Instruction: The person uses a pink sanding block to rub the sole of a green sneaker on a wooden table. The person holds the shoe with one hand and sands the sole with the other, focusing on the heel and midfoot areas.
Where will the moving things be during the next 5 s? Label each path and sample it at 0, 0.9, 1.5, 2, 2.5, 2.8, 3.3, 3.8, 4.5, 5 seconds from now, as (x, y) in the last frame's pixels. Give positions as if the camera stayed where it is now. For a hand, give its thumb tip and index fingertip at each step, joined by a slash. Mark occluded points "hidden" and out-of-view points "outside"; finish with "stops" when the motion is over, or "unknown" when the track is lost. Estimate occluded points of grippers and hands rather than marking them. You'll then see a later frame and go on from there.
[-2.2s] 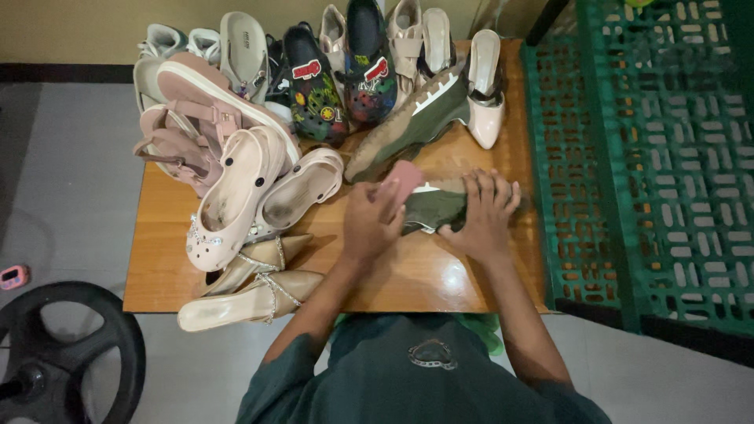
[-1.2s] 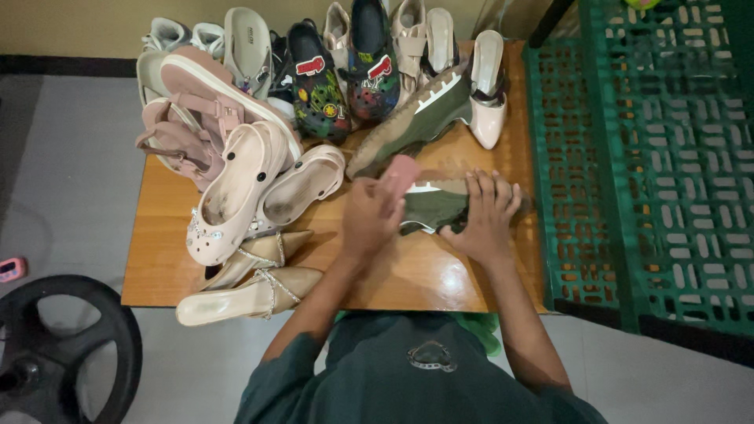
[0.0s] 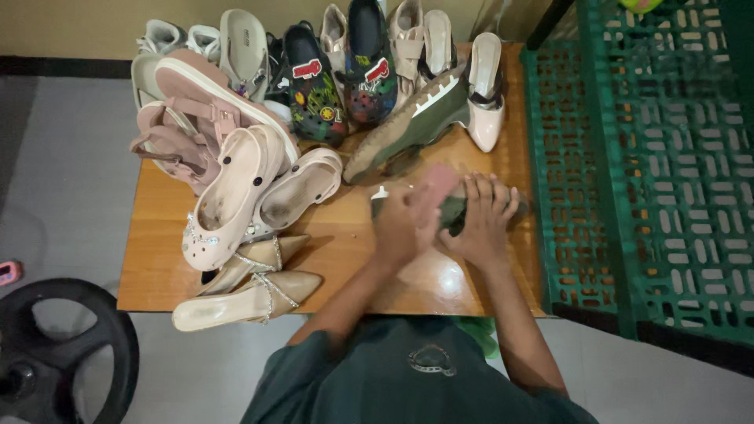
pink sanding block: (432, 191) (398, 185) (426, 189) (428, 187) (425, 189) (396, 186) (399, 186) (396, 184) (440, 195) (439, 193)
left hand: (433, 212)/(430, 182) (404, 206)/(396, 174) (429, 211)/(424, 181) (430, 212)/(423, 180) (428, 212)/(421, 181) (402, 207)/(394, 176) (405, 207)/(399, 176) (402, 204)/(395, 173) (439, 216)/(435, 185) (441, 215)/(437, 183)
right hand: (442, 223)/(472, 176) (445, 227)/(472, 177) (443, 226)/(472, 176) (443, 231)/(473, 176) (440, 234)/(471, 176) (449, 230)/(470, 178) (446, 226)/(469, 179) (445, 226)/(468, 181) (453, 214)/(469, 175) (453, 210)/(472, 175)

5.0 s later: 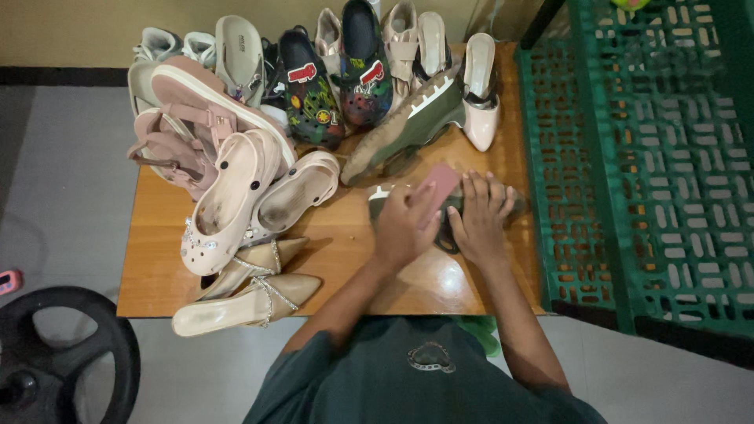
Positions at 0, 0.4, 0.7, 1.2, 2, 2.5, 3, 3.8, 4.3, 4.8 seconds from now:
pink sanding block: (435, 193) (434, 192) (394, 185) (406, 186) (395, 186) (397, 185) (408, 184) (397, 186) stops
left hand: (437, 215)/(432, 183) (433, 213)/(428, 184) (400, 207)/(392, 175) (412, 207)/(403, 177) (402, 207)/(394, 177) (406, 205)/(398, 174) (416, 205)/(408, 176) (403, 207)/(395, 177) stops

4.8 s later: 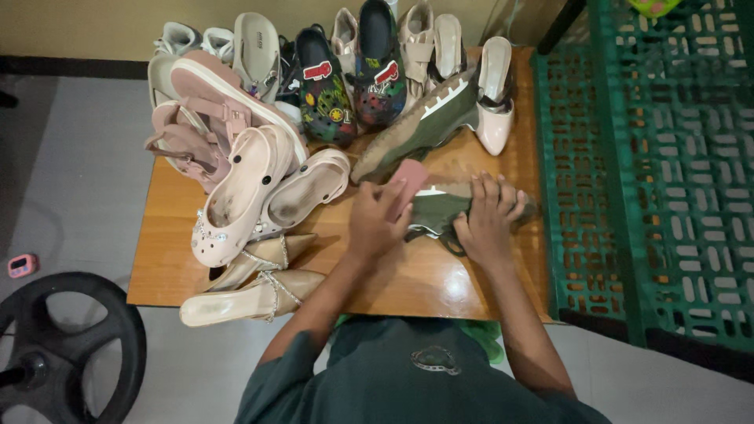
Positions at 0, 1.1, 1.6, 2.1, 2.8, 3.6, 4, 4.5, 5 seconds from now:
pink sanding block: (404, 188) (415, 191) (405, 187) (401, 187) (443, 194) (404, 188) stops
left hand: (413, 209)/(407, 181) (419, 211)/(413, 185) (411, 207)/(404, 182) (409, 206)/(402, 180) (444, 214)/(440, 187) (411, 206)/(404, 180) stops
right hand: (460, 217)/(476, 179) (460, 218)/(476, 179) (460, 216)/(476, 180) (462, 217)/(476, 179) (464, 219)/(476, 179) (442, 220)/(477, 179) (442, 221)/(475, 179) (447, 224)/(475, 182) (448, 223)/(476, 182)

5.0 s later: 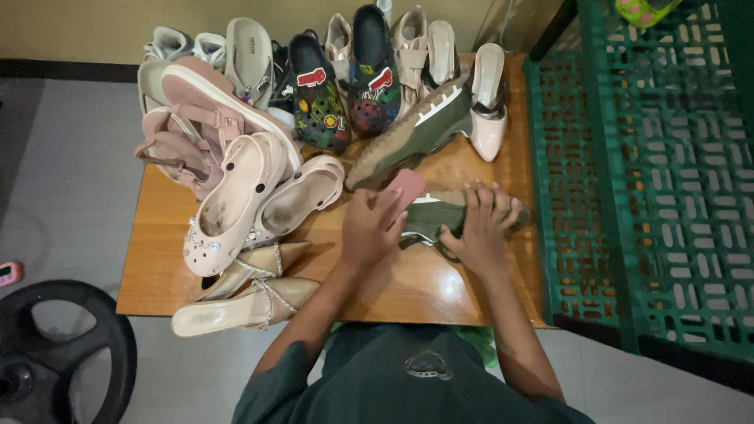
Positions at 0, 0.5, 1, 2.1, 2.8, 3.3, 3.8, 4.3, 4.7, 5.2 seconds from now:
pink sanding block: (401, 197) (403, 194) (408, 195) (431, 195) (413, 195) (400, 193) stops
left hand: (407, 215)/(400, 188) (408, 215)/(402, 187) (410, 213)/(402, 187) (433, 217)/(427, 191) (418, 215)/(412, 190) (408, 213)/(403, 186) stops

